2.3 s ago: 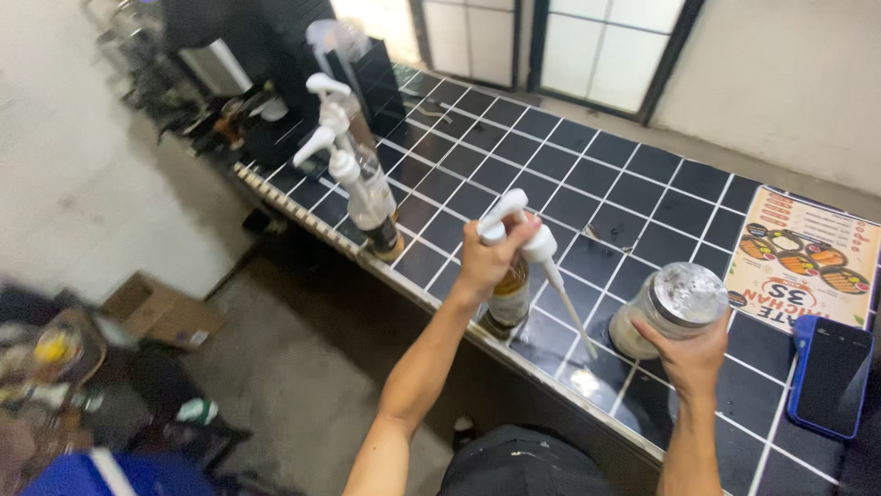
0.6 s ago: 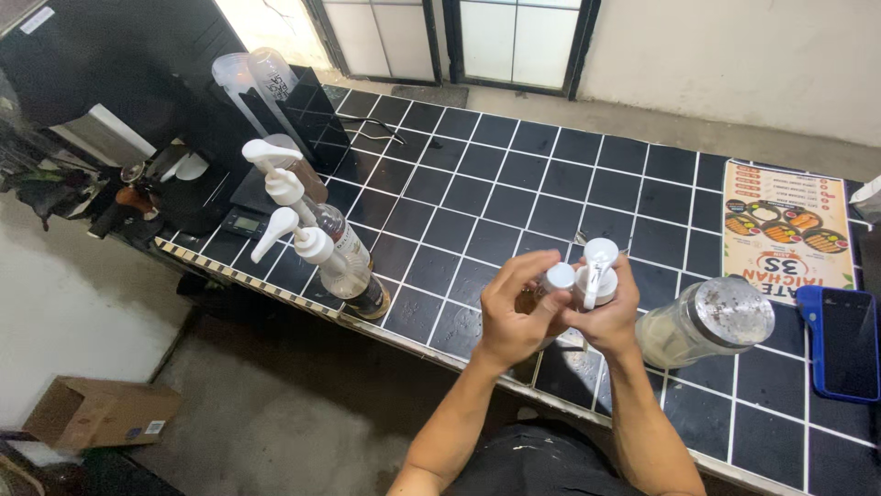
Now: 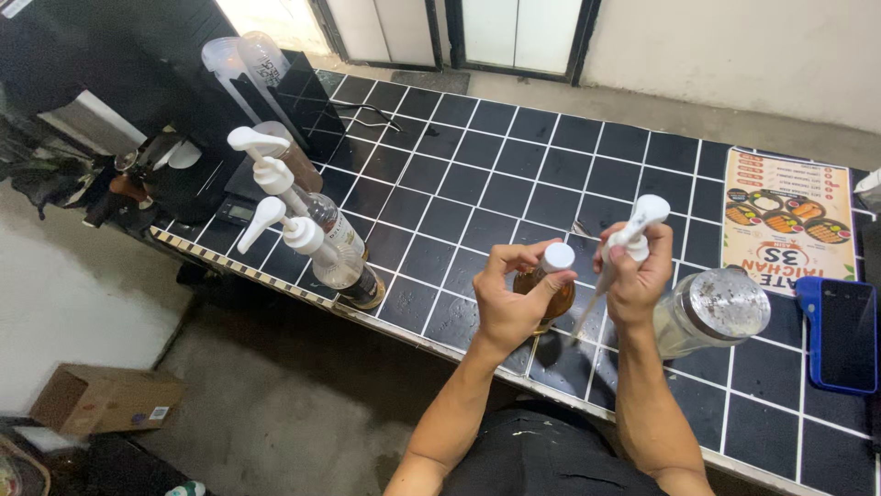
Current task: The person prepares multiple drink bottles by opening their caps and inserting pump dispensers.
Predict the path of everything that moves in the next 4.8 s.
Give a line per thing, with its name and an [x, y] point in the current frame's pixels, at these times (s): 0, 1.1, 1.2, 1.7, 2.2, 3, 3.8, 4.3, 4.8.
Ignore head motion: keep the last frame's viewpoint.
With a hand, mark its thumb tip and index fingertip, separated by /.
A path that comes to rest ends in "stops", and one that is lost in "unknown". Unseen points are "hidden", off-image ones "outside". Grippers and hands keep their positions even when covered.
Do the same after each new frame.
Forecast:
glass bottle of amber syrup: [545, 293] [539, 288] [533, 283] [533, 292] [526, 286] [509, 299] [498, 301] stops
white pump dispenser with long tube: [626, 248] [583, 257] [582, 256] [574, 250] [605, 226] [548, 249] [552, 268] stops
white bottle cap: [557, 256] [548, 248] [547, 246] [545, 246] [527, 239] [501, 258] [492, 255] [497, 256] [499, 258]
left hand: [572, 275]/[536, 256] [555, 268]/[534, 241] [552, 265]/[532, 236] [537, 263]/[538, 249] [538, 259]/[517, 239] [530, 261]/[504, 244] [520, 278]/[515, 271] [522, 284]/[518, 274] [528, 285]/[525, 271]
right hand: [617, 242]/[633, 230] [548, 272]/[560, 238] [545, 275]/[562, 238] [540, 275]/[554, 233] [593, 211]/[599, 194] [528, 234]/[531, 219] [496, 274]/[511, 252] [501, 274]/[512, 257] [507, 274]/[507, 252]

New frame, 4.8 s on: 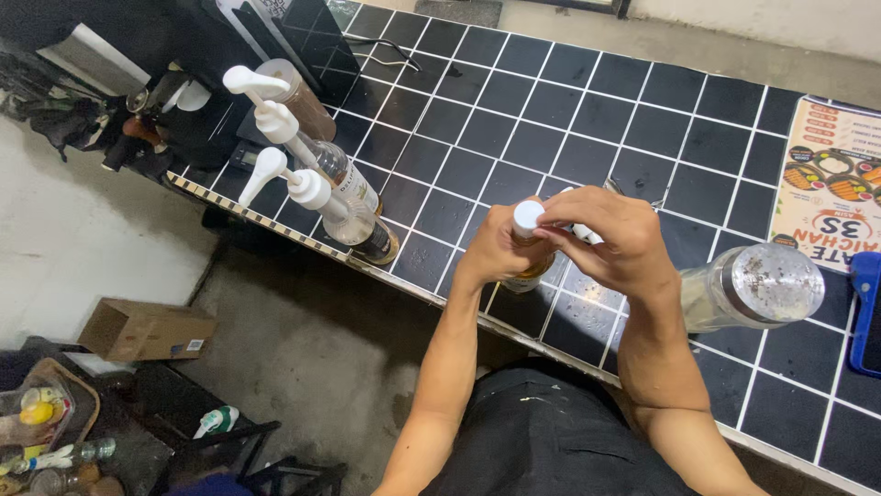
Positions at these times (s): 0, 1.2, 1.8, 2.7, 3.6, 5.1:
clear plastic cap seal: hidden hidden [565, 233] [566, 264] hidden hidden
left hand: [558, 245]/[556, 230] [555, 246]/[553, 229] [563, 237]/[550, 230] [535, 237]/[545, 194] [580, 135]/[566, 174] [561, 131]/[561, 178]
right hand: [536, 234]/[537, 210] [535, 235]/[552, 216] [573, 236]/[582, 235] [562, 277]/[573, 253] [527, 236]/[531, 204] [514, 220]/[523, 210]

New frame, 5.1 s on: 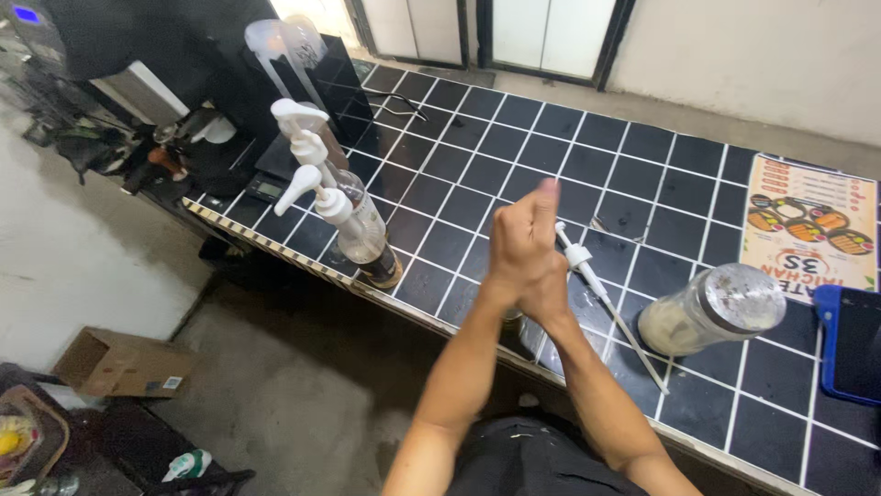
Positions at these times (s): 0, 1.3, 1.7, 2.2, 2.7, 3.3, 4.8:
left hand: [549, 184]/[547, 225] [582, 221]/[546, 264] [538, 191]/[547, 224] [574, 205]/[547, 253] [574, 232]/[534, 264] [545, 200]/[543, 245] [525, 226]/[508, 233]
right hand: [502, 264]/[510, 256] [509, 282]/[508, 256] [505, 269]/[512, 259] [507, 272]/[508, 249] [488, 283]/[493, 275] [505, 265]/[510, 257] [500, 267]/[503, 259]

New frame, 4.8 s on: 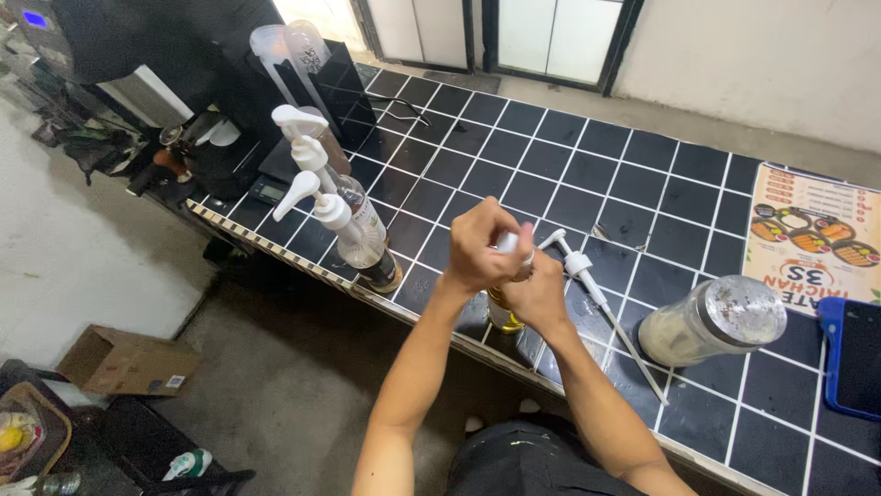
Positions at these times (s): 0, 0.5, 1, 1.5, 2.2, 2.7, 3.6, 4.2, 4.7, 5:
glass bottle of amber syrup: [505, 306] [509, 299] [520, 288] [522, 283] stops
white pump dispenser with long tube: [578, 265] [578, 265] [589, 228] [597, 202] [710, 62] [588, 107] [556, 195] [537, 209] [535, 211] [537, 203]
white bottle cap: [511, 247] [503, 230] [489, 226] [493, 240] [500, 239] [501, 241] [499, 239] [499, 241] stops
left hand: [527, 225]/[510, 232] [493, 193]/[518, 235] [472, 187]/[507, 227] [471, 205]/[503, 228] [480, 205]/[508, 227] [483, 206]/[509, 229] [481, 206]/[507, 228] [482, 207]/[506, 230] [485, 211]/[509, 234] [479, 217]/[504, 242]
right hand: [502, 266]/[505, 258] [497, 265]/[506, 260] [560, 263]/[535, 230] [580, 202]/[601, 193] outside [622, 63]/[600, 63] [573, 181]/[564, 163] [541, 211]/[536, 183] [541, 211]/[534, 184] [548, 194]/[542, 173]

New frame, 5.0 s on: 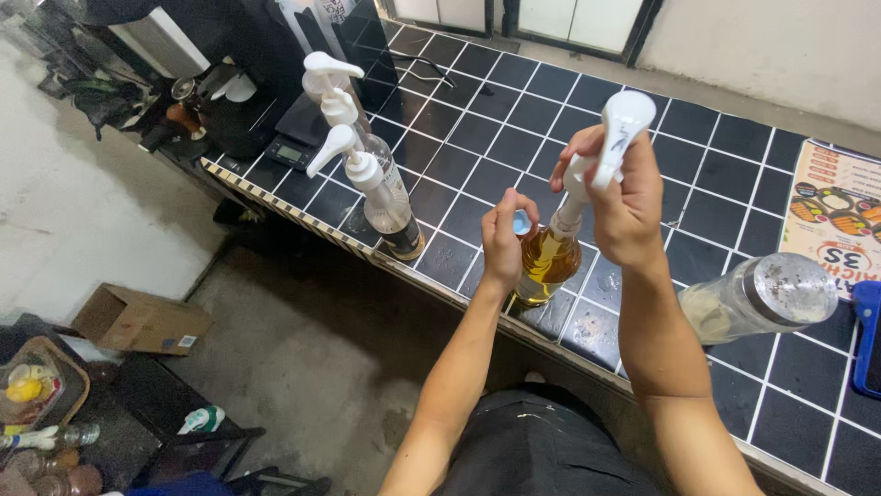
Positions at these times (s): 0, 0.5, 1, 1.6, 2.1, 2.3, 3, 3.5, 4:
glass bottle of amber syrup: [548, 260] [546, 260] [547, 261] [547, 259] [549, 255] [541, 260] [416, 328] [329, 340] [261, 223]
white pump dispenser with long tube: [589, 176] [592, 171] [592, 171] [585, 171] [588, 176] [566, 192] [382, 305] [263, 304] [153, 154]
left hand: [507, 193]/[530, 221] [514, 200]/[534, 228] [506, 201]/[525, 230] [536, 212]/[538, 215] [580, 244]/[557, 227] [573, 251]/[547, 235] [436, 312]/[413, 297] [327, 320]/[321, 318] [269, 206]/[258, 208]
right hand: [594, 170]/[587, 148] [602, 158]/[597, 142] [605, 157]/[596, 145] [594, 160]/[588, 139] [610, 167]/[590, 145] [586, 183]/[568, 155] [387, 311]/[370, 264] [252, 298]/[249, 275] [143, 165]/[152, 122]

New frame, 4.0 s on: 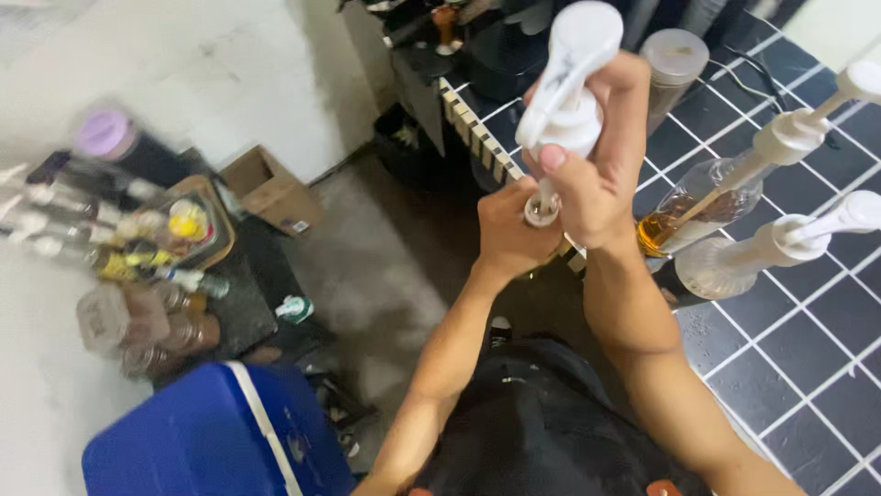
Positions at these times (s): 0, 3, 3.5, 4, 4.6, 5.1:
glass bottle of amber syrup: [540, 220] [627, 162] [632, 167] [625, 169] [618, 174] [615, 174]
white pump dispenser with long tube: [562, 127] hidden hidden outside outside outside
left hand: [568, 208]/[556, 206] [657, 173]/[663, 134] [677, 164]/[668, 139] [683, 157]/[667, 140] [694, 143]/[678, 142] [693, 140]/[678, 140]

